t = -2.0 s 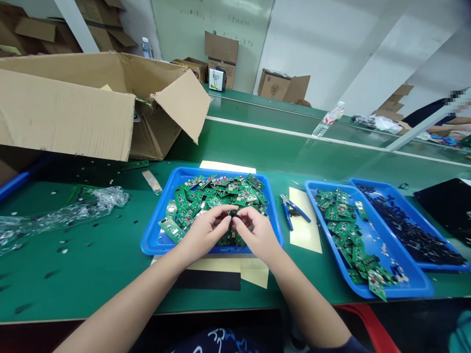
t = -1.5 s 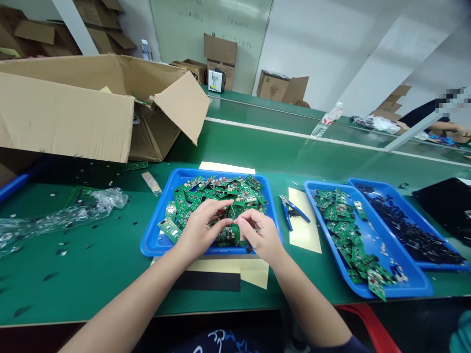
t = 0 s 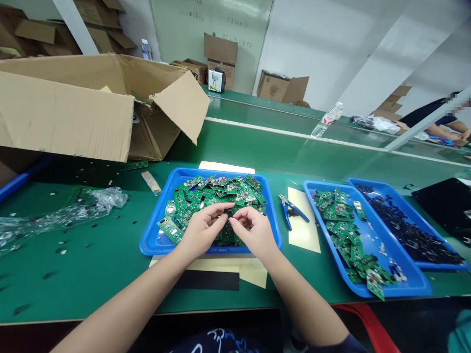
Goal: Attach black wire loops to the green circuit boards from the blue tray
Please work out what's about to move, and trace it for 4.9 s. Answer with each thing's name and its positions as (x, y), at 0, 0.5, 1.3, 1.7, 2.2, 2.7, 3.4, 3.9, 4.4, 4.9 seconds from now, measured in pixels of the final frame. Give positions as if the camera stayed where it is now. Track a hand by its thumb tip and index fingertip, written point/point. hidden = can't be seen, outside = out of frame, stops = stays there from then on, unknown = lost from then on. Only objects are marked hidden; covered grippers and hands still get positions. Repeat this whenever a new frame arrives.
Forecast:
green circuit board: (229, 213) (230, 213) (215, 211) (223, 213) hidden hidden hidden hidden hidden hidden
green circuit board: hidden hidden hidden hidden hidden (194, 202) (224, 209) (231, 217) (229, 206) (236, 218)
thin black strip: (232, 216) (234, 214) (269, 204) hidden hidden hidden hidden hidden hidden hidden
left hand: (228, 217)/(235, 207) (229, 217)/(233, 209) (221, 216)/(225, 211) (224, 212)/(226, 209) (193, 205)/(190, 209) (198, 199)/(196, 199) (218, 207)/(213, 200) (222, 219)/(219, 224) (221, 210)/(217, 206) (236, 232)/(241, 217)
right hand: (232, 221)/(234, 223) (236, 217)/(231, 212) (278, 196)/(275, 188) (232, 225)/(252, 185) (330, 205)/(381, 204) (308, 193)/(358, 190) (236, 218)/(257, 188) (246, 207)/(257, 187) (245, 217)/(267, 182) (238, 220)/(255, 185)

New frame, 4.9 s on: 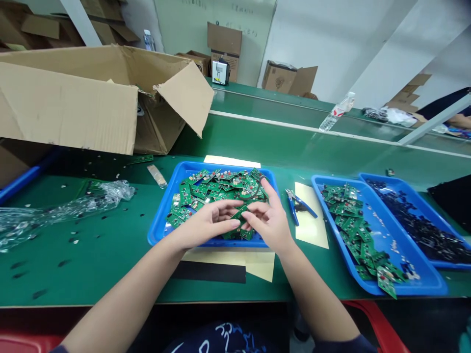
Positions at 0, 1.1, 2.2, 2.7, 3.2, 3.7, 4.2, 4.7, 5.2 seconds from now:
green circuit board: (243, 211) (223, 208) (227, 231) (229, 227) (228, 219) (231, 210) (238, 208) (238, 207) (237, 204)
thin black strip: hidden (241, 221) (238, 213) (237, 207) (238, 203) (255, 199) (253, 201) (258, 212) (246, 219)
left hand: (242, 225)/(247, 209) (240, 212)/(231, 224) (238, 217)/(250, 209) (239, 210)/(244, 222) (232, 203)/(243, 205) (235, 208)/(244, 212) (240, 218)/(253, 197) (232, 210)/(241, 198) (231, 208)/(239, 196)
right hand: (244, 212)/(262, 178) (248, 209)/(242, 200) (242, 215)/(243, 225) (240, 213)/(242, 217) (244, 210)/(242, 214) (264, 200)/(262, 191) (251, 208)/(250, 216) (246, 211)/(247, 226) (242, 219)/(248, 227)

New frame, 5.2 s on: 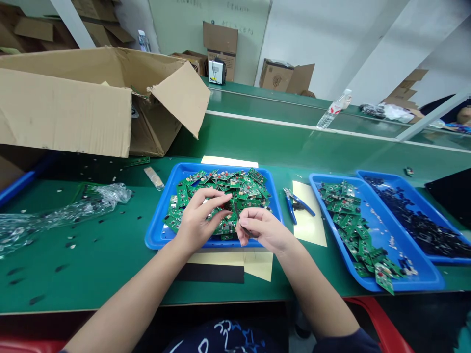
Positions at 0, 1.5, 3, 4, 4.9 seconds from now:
green circuit board: (233, 206) (237, 215) (237, 211) (239, 226) hidden
thin black strip: (242, 221) (250, 198) (240, 209) hidden hidden
left hand: (228, 209)/(235, 198) (240, 225)/(240, 213) (236, 218)/(244, 212) (244, 221)/(249, 230) (237, 209)/(239, 203)
right hand: (238, 221)/(245, 229) (260, 201)/(258, 190) (238, 215)/(242, 222) (244, 206)/(245, 191) (357, 191)/(359, 187)

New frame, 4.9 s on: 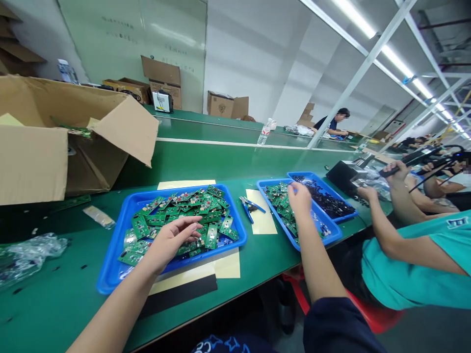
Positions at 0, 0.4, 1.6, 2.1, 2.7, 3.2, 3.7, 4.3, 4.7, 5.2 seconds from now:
thin black strip: hidden hidden hidden hidden hidden hidden (152, 313) (278, 218) (247, 226) (238, 226)
right hand: (286, 190)/(288, 187) (250, 206)/(251, 208) (254, 207)/(258, 207) (165, 311)/(165, 300) (157, 310)/(155, 304) (144, 318)/(135, 316) (166, 295)/(161, 302) (273, 191)/(274, 189) (231, 200)/(233, 197) (224, 200)/(226, 199)

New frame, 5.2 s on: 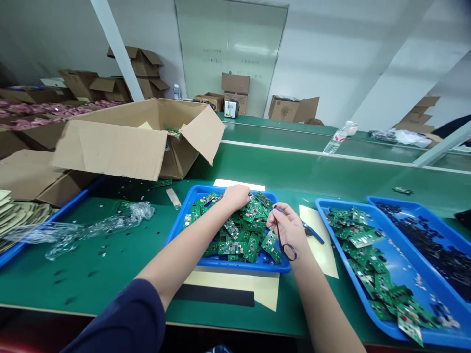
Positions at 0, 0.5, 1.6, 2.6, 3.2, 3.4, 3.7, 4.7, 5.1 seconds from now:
green circuit board: (246, 199) (241, 210) (237, 237) (239, 234) (248, 223) stops
thin black strip: (286, 245) (268, 242) (247, 226) (255, 221) (257, 220) (258, 222) (255, 214) (262, 234) (264, 232)
left hand: (250, 197)/(250, 199) (243, 210)/(251, 214) (247, 228)/(254, 226) (246, 221)/(254, 221) (249, 232)/(253, 213) (250, 234)/(252, 221) (250, 231)/(250, 220) (249, 241)/(249, 227) (248, 234)/(246, 222)
right hand: (274, 210)/(276, 209) (260, 218)/(259, 215) (252, 233)/(244, 212) (257, 225)/(254, 228) (258, 227)/(257, 228) (258, 226)/(258, 231) (257, 230)/(251, 233) (247, 234)/(253, 245) (250, 233)/(253, 242)

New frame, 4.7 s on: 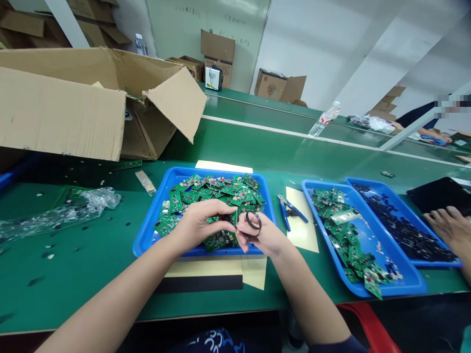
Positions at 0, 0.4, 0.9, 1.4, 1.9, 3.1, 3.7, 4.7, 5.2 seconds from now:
green circuit board: (234, 218) (233, 214) (235, 214) (233, 214) (230, 216) (238, 213) (234, 208) (231, 221) (226, 228)
thin black strip: (252, 222) (255, 220) (251, 224) (244, 217) (238, 208) (241, 205) (237, 211) stops
left hand: (237, 231)/(237, 214) (236, 223)/(233, 210) (236, 222)/(240, 212) (235, 215)/(241, 204) (234, 212)/(242, 212) (235, 218)/(242, 199) (237, 215)/(238, 199) (238, 214)/(243, 210) (236, 212)/(245, 207)
right hand: (235, 224)/(241, 234) (239, 222)/(241, 231) (233, 222)/(240, 222) (237, 215)/(242, 214) (246, 211)/(248, 202) (247, 215)/(240, 203) (243, 220)/(241, 225) (244, 215)/(242, 222) (245, 214)/(243, 219)

